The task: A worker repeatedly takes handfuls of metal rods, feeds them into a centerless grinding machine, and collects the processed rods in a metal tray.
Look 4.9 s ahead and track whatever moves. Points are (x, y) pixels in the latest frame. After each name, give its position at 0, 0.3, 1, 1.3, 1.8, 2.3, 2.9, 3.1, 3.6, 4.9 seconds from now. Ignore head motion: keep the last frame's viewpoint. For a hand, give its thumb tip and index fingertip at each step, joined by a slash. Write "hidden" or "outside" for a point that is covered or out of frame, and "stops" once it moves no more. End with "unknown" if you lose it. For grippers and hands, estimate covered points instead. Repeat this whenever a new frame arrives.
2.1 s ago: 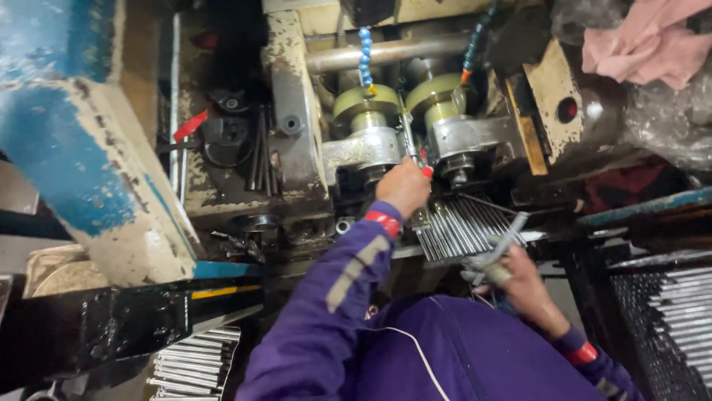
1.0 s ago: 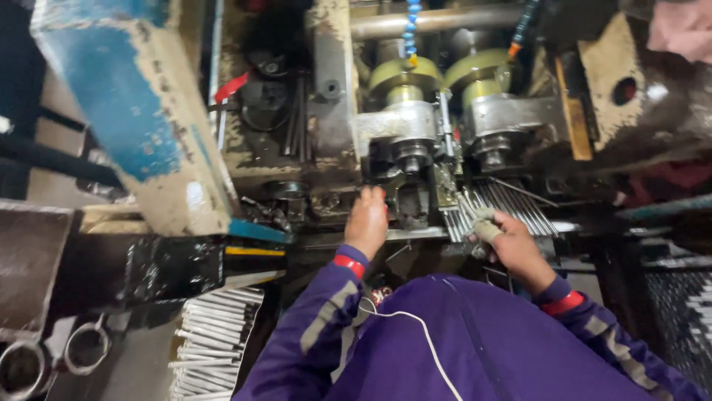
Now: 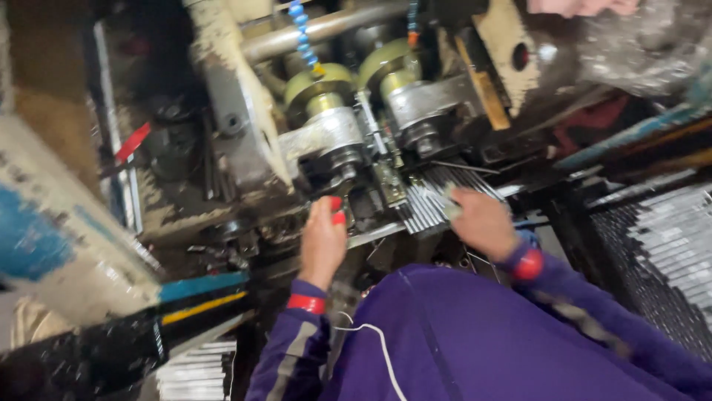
small steel ring gauge: (332, 212) (326, 212) (314, 213) (314, 213) (314, 213) (314, 213) (387, 191) (384, 192) (343, 203) (322, 212)
shiny steel rod: (445, 200) (461, 192) hidden hidden hidden hidden hidden hidden hidden hidden
shiny steel rod: (372, 123) (372, 123) (372, 123) (372, 123) (372, 163) (361, 167) (418, 199) (416, 198) (434, 201) hidden
shiny steel rod: hidden hidden outside (521, 221) (389, 171) (339, 105) (373, 120) stops
left hand: (344, 214)/(341, 199) (341, 221)/(330, 200) (374, 229)/(377, 220) (378, 189)/(375, 173) (383, 179)/(381, 181) (381, 197)/(377, 192) (387, 186)/(396, 184) (385, 185)/(398, 182) (351, 201)/(351, 190) (390, 214)/(394, 205)
right hand: (445, 215)/(440, 205) (459, 212)/(458, 210) (705, 214)/outside (514, 229)/(509, 215) (399, 207)/(399, 167) (367, 139)/(370, 137) (430, 212)/(435, 204) (437, 206)/(431, 201) (450, 210)/(440, 196) (684, 250)/(691, 222)

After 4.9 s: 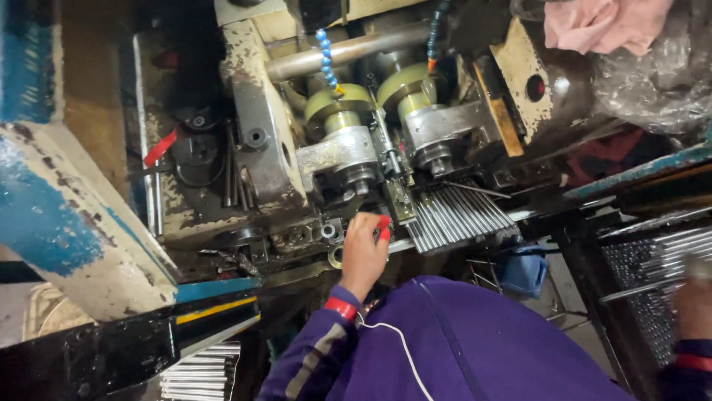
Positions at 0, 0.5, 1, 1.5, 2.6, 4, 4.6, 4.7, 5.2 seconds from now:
small steel ring gauge: (328, 231) (328, 231) (328, 231) (328, 231) (328, 231) (328, 231) (333, 218) (372, 215) (372, 218)
shiny steel rod: (387, 141) (369, 145) (387, 195) (392, 207) (343, 215) (359, 220) (416, 221) (408, 220) (409, 226)
shiny steel rod: (651, 286) (544, 213) (664, 292) (700, 268) hidden hidden hidden hidden hidden
shiny steel rod: hidden hidden hidden hidden (644, 255) (374, 128) stops
left hand: (382, 231)/(387, 222) (382, 172)/(371, 166) (390, 225)/(393, 219) (384, 231)/(390, 231) (354, 230)/(358, 232) (370, 237)/(375, 238) (347, 223)/(345, 213) (373, 213)/(375, 209) (371, 213)/(378, 207)
right hand: (684, 282)/(691, 254) (520, 211)/(513, 207) (634, 290)/(654, 300) (655, 271)/(686, 254) (627, 256)/(635, 241) (385, 173)/(378, 151) (419, 228)/(422, 214) (424, 227)/(423, 217) (428, 234)/(425, 222)

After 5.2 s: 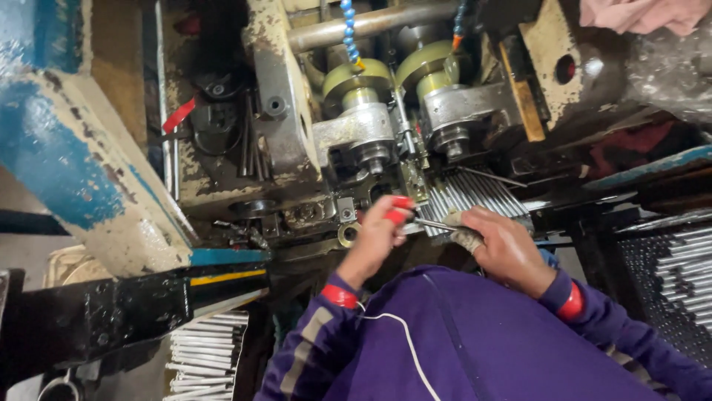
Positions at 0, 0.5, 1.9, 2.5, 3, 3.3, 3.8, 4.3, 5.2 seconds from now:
small steel ring gauge: (400, 214) (344, 200) (358, 195) (358, 195) (358, 195) (360, 192) (435, 186) (371, 193) (351, 191)
shiny steel rod: (445, 226) (482, 191) hidden hidden hidden hidden hidden hidden hidden
shiny steel rod: (405, 120) (405, 120) (405, 120) (431, 131) (417, 156) (468, 198) (465, 198) (465, 199) hidden
shiny steel rod: hidden hidden hidden (455, 170) (413, 94) (424, 106) stops
left hand: (400, 208)/(407, 202) (355, 212)/(351, 197) (428, 214)/(428, 200) (444, 160)/(437, 157) (428, 188)/(426, 189) (368, 198)/(368, 187) (433, 182)/(443, 178) (379, 197)/(378, 180) (415, 216)/(419, 205)
right hand: (461, 235)/(457, 222) (477, 202)/(476, 199) unknown

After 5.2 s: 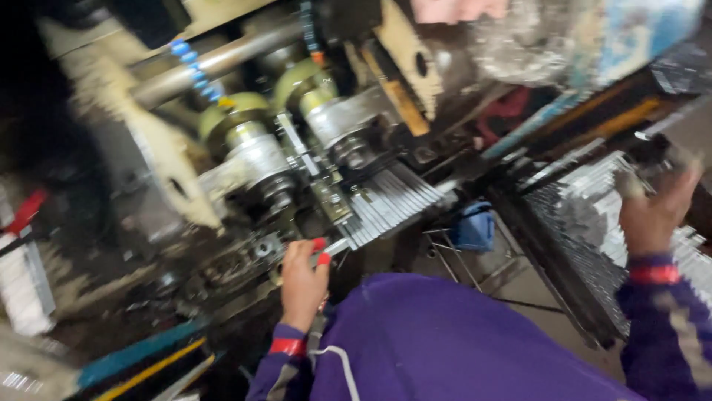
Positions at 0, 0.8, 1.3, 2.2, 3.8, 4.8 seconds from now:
small steel ring gauge: (264, 250) (264, 250) (264, 250) (311, 232) (250, 248) (250, 248)
shiny steel rod: (297, 144) (306, 185) (299, 188) (351, 232) hidden hidden
shiny steel rod: (651, 173) (315, 197) (269, 151) (269, 151) (269, 151) (288, 222)
shiny steel rod: hidden hidden hidden hidden (562, 210) (277, 189)
left hand: (321, 259)/(323, 246) (318, 205)/(322, 204) (320, 220)/(319, 217) (305, 239)/(313, 227) (306, 231)/(305, 219) (304, 228)/(310, 231)
right hand: (610, 184)/(642, 170) (342, 231)/(333, 193) (300, 165)/(288, 155) (361, 237)/(357, 225) (548, 221)/(548, 205) (315, 218)/(317, 180)

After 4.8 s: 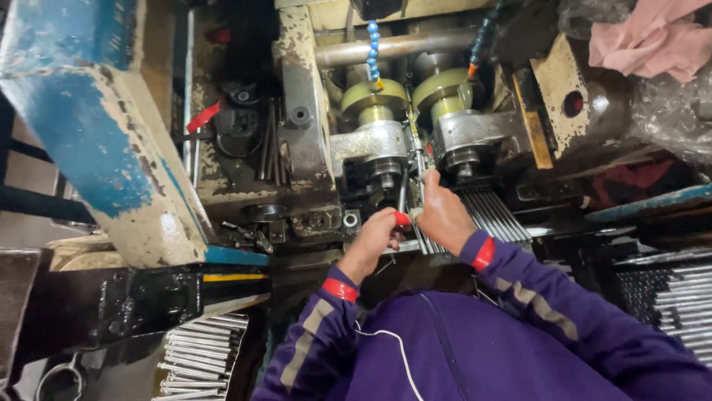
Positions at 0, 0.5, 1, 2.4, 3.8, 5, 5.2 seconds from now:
small steel ring gauge: (350, 219) (350, 219) (409, 219) (359, 217) stops
shiny steel rod: (402, 206) (419, 194) (441, 227) hidden hidden hidden hidden
shiny steel rod: (421, 169) (418, 150) (418, 150) (402, 150) (437, 135) stops
left hand: (404, 219)/(407, 224) (427, 236)/(426, 225) (410, 216)/(414, 211) (143, 242)/(134, 241) (115, 250)/(111, 250) (419, 242)/(418, 226) (401, 245)/(398, 232)
right hand: (419, 214)/(435, 179) (435, 185)/(445, 169) (441, 238)/(443, 223) (425, 199)/(411, 183) (450, 236)/(485, 221) (517, 227)/(546, 208) (647, 259)/(649, 249)

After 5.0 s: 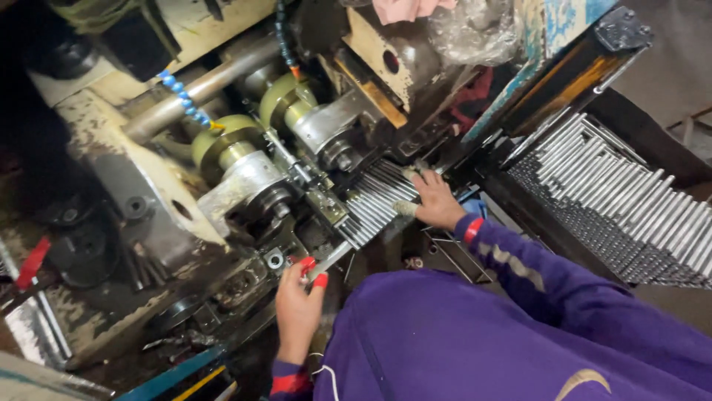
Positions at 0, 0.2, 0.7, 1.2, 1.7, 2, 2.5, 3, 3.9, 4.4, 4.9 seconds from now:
small steel ring gauge: (275, 260) (275, 260) (275, 260) (275, 260) (275, 260) (275, 260) (275, 260) (273, 263) (267, 261) (264, 269) (260, 280)
shiny steel rod: (287, 157) (287, 157) (287, 157) (287, 157) (276, 177) (284, 232) (291, 237) (353, 237) (371, 207) hidden hidden
shiny steel rod: hidden hidden (589, 145) (567, 177) (350, 229) (301, 195) (269, 163) (284, 165) stops
shiny steel rod: hidden hidden hidden hidden hidden hidden hidden hidden hidden (590, 142) (523, 193)
left hand: (321, 276)/(313, 261) (310, 286)/(302, 274) (302, 284)/(296, 273) (322, 273)/(317, 263) (301, 203)/(291, 201) (295, 254)/(302, 250) (305, 253)/(310, 258) (280, 274)/(273, 268) (276, 264)/(268, 249) (296, 260)/(291, 251) (307, 246)/(306, 234)
right hand: (399, 205)/(414, 174) (496, 183)/(493, 175) (577, 161)/(588, 146) (560, 185)/(560, 168) (349, 256)/(344, 231) (320, 232)/(311, 197) (274, 188)/(273, 177) (347, 247)/(340, 230) (368, 220)/(369, 216) (576, 153)/(585, 139) (522, 202)/(520, 193)

